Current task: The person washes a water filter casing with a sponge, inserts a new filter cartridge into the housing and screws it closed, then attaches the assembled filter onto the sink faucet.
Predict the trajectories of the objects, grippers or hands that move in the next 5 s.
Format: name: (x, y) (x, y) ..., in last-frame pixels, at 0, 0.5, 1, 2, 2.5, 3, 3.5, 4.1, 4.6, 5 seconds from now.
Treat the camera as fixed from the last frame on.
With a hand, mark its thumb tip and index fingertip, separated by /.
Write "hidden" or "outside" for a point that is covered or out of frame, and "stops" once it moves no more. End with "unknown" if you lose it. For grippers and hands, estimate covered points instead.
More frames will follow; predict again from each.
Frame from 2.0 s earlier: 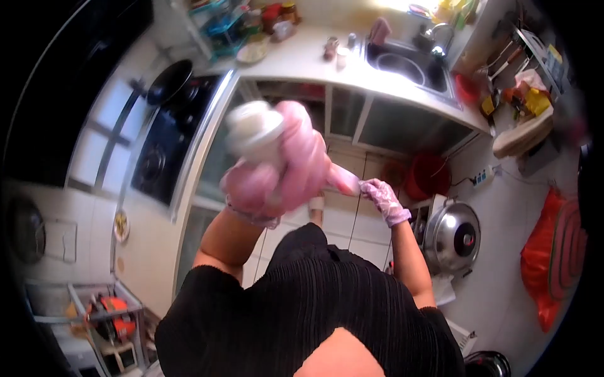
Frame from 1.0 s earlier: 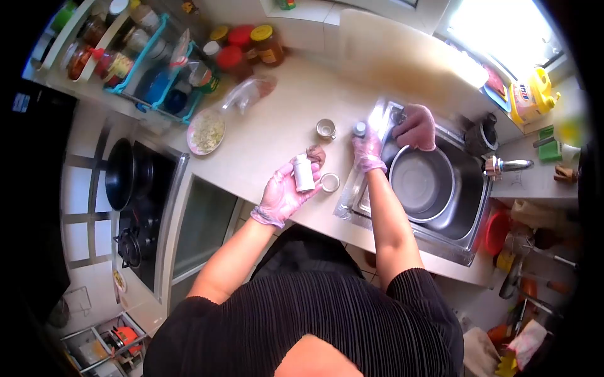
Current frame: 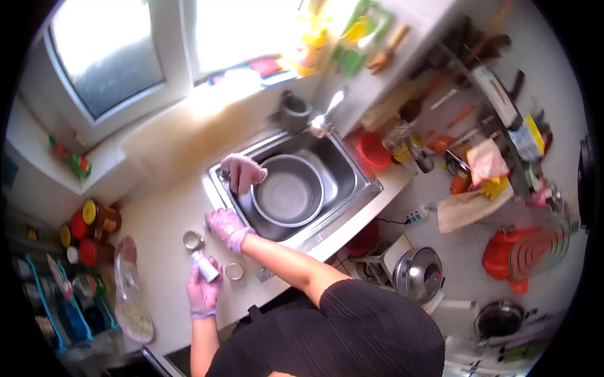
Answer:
white filter cartridge: (205, 267) (206, 264) (225, 266) (240, 257) (263, 259) (251, 293) (259, 289) (270, 273) (261, 255) (264, 263)
metal kitchen scissors: hidden hidden hidden hidden (418, 212) (321, 248) (328, 246) (319, 252) (340, 248) (334, 228)
left hand: (194, 266)/(201, 254) (201, 259)/(213, 252) (206, 256)/(219, 248) (222, 245)/(239, 240) (244, 244)/(272, 239) (259, 300)/(271, 273) (266, 294)/(278, 281) (294, 279)/(285, 270) (266, 263)/(250, 251) (280, 268)/(276, 253)
right hand: (214, 224)/(213, 221) (281, 243)/(276, 215) (431, 186)/(436, 179) (446, 180)/(449, 182) (399, 212)/(394, 206) (307, 252)/(301, 242) (309, 249)/(305, 239) (315, 245)/(305, 239) (313, 250)/(315, 240) (327, 225)/(323, 214)

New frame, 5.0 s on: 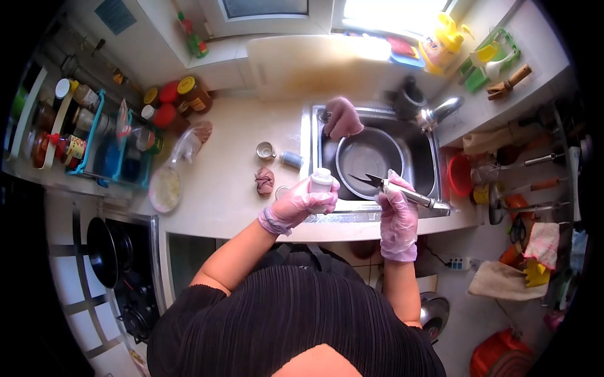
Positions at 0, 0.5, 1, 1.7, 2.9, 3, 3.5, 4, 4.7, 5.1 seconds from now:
white filter cartridge: (321, 187) (332, 192) (335, 192) (313, 183) (340, 197) (340, 197) (349, 197) (347, 188) (325, 192) (313, 194)
metal kitchen scissors: (398, 191) (389, 190) (378, 194) (492, 235) (539, 206) stops
left hand: (332, 197)/(336, 187) (347, 211)/(347, 191) (342, 204)/(340, 184) (323, 190)/(318, 178) (350, 206)/(343, 191) (351, 205)/(344, 193) (357, 205)/(353, 196) (357, 193)/(355, 187) (332, 204)/(332, 182) (316, 207)/(315, 182)
right hand: (394, 185)/(396, 176) (388, 179)/(384, 180) (380, 183)/(372, 182) (483, 219)/(486, 221) (522, 210)/(526, 210) (523, 212)/(527, 214) (528, 223)/(536, 227) (525, 230)/(537, 241) (429, 202)/(432, 196) (320, 197)/(326, 197)

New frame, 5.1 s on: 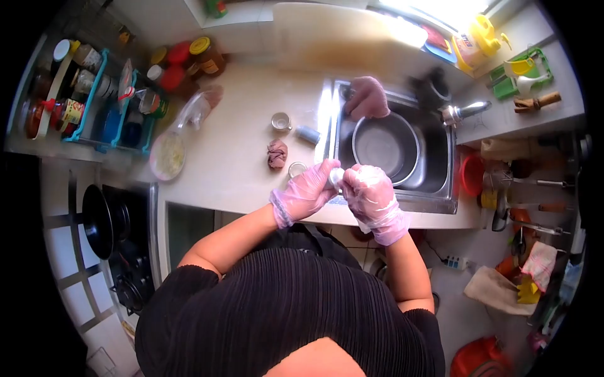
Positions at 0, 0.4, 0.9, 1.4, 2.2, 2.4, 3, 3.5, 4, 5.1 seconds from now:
white filter cartridge: (336, 178) (324, 171) (298, 160) (314, 207) (315, 199) (315, 183) (308, 195) (278, 190) (269, 179) (303, 156)
clear plastic wrapper: hidden hidden hidden hidden hidden hidden (318, 175) (300, 172) (293, 171) (309, 174)
left hand: (337, 192)/(340, 165) (328, 188)/(334, 161) (296, 163)/(311, 150) (324, 209)/(336, 197) (317, 208)/(334, 196) (320, 199)/(323, 175) (320, 200)/(323, 190) (268, 178)/(298, 184) (261, 164)/(285, 157) (309, 184)/(307, 177)
right hand: (345, 183)/(351, 183) (332, 174)/(342, 179) (324, 193)/(331, 197) (337, 201)/(328, 191) (332, 196)/(323, 176) (328, 186)/(325, 172) (322, 173)/(322, 170) (295, 175)/(294, 172) (296, 165)/(299, 171) (311, 158)/(304, 158)

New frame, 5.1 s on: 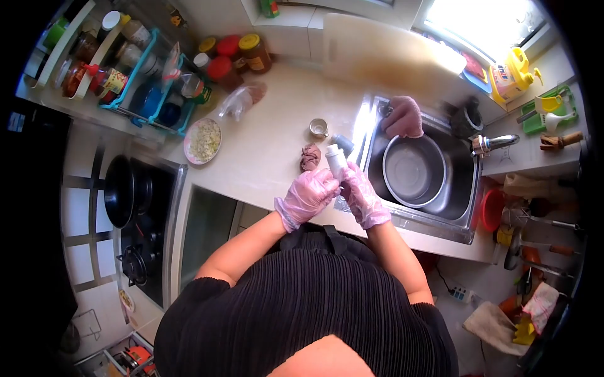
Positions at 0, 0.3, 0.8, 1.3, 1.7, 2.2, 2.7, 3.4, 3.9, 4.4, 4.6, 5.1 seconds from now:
white filter cartridge: (337, 162) (347, 159) (318, 157) (292, 148) (282, 153) (303, 191) (385, 251) (322, 349) (297, 370) (273, 340) (252, 316) (327, 251)
clear plastic wrapper: (340, 181) (344, 175) (332, 164) (322, 189) (340, 235) (303, 316) (255, 342) (211, 360) hidden hidden hidden hidden
left hand: (338, 189)/(337, 183) (294, 154)/(294, 146) (310, 140)/(323, 141) (279, 132)/(292, 139) (272, 138)/(279, 142) (301, 182)/(310, 182) (393, 248)/(397, 245) (332, 359)/(328, 349) outside/(308, 371) (259, 327)/(274, 323) (243, 315)/(258, 306) (271, 213)/(277, 200)
right hand: (344, 166)/(336, 164) (351, 162)/(346, 149) (329, 169)/(332, 151) (337, 186)/(336, 186) (353, 240)/(353, 238) (306, 319)/(305, 317) (216, 343)/(215, 342) (210, 361)/(209, 360) (219, 372)/(220, 368) (291, 357)/(300, 349) (253, 331)/(274, 318) (336, 262)/(330, 243)

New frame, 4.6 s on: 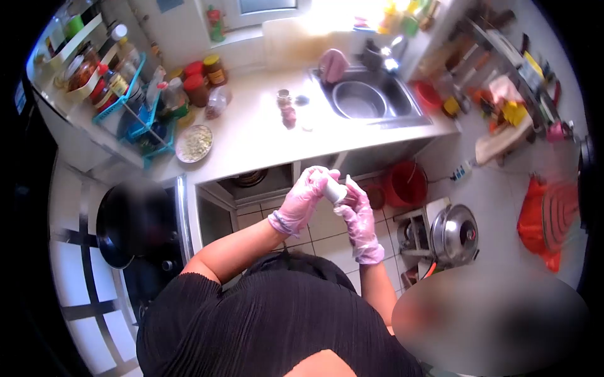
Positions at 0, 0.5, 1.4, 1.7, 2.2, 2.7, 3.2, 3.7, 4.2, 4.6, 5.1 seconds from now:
white filter cartridge: (332, 189) (344, 126) (346, 92) (340, 88) (327, 70) (318, 71) (315, 78) (329, 69) (312, 79) (307, 76) (312, 81)
metal filter housing: (283, 96) (283, 96) (280, 93) (282, 84) (302, 76) (304, 77) (306, 82) (297, 86) (297, 87) (298, 86) (304, 99)
left hand: (326, 180)/(331, 173) (293, 121)/(290, 120) (287, 96)/(278, 87) (290, 89)/(282, 77) (308, 83)/(304, 70) (310, 76)/(311, 73) (305, 77)/(311, 77) (293, 80)/(300, 82) (289, 76)/(302, 80) (289, 76)/(300, 80) (297, 86)/(308, 90)
right hand: (344, 209)/(349, 186) (355, 124)/(343, 124) (354, 90)/(344, 94) (349, 84)/(336, 88) (333, 71)/(332, 64) (326, 77)/(323, 62) (317, 84)/(318, 67) (334, 64)/(333, 64) (319, 84)/(317, 69) (314, 86)/(311, 65) (315, 90)/(310, 70)

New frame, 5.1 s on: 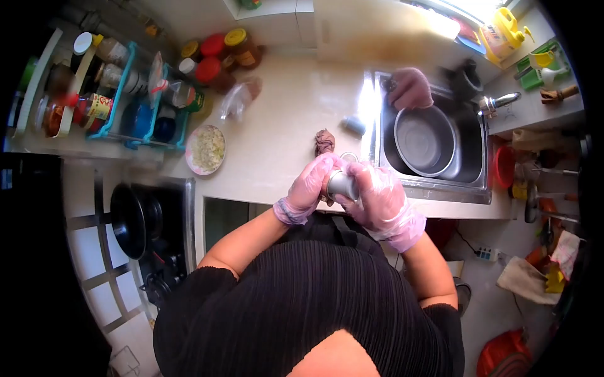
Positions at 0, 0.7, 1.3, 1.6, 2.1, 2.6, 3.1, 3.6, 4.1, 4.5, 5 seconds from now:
white filter cartridge: (343, 185) (345, 186) (359, 181) (353, 185) (352, 194) (397, 163) (395, 159) (409, 168) hidden hidden hidden
metal filter housing: (328, 186) (332, 188) (340, 185) (341, 189) (340, 197) (293, 175) hidden hidden hidden (302, 163) (302, 163)
clear plastic filter casing: (349, 158) (349, 158) (349, 158) (349, 158) (349, 158) (349, 158) (349, 158) (341, 141) (334, 157) (336, 163) (354, 166)
left hand: (326, 157)/(343, 164) (348, 167)/(357, 179) (347, 164)/(360, 180) (347, 159)/(365, 179) (342, 166)/(359, 184) (300, 166)/(302, 165) (326, 170)/(320, 144) (330, 129)/(351, 129) (308, 137)/(340, 140) (319, 143)/(346, 153) (362, 185)/(354, 146)
right hand: (342, 197)/(347, 165) (357, 196)/(355, 180) (378, 195)/(365, 177) (372, 196)/(363, 177) (370, 203)/(361, 184) (393, 176)/(395, 156) (408, 160)/(388, 157) (418, 171)/(400, 163) (349, 174)/(356, 162) (352, 188)/(345, 155) (365, 190)/(344, 179)

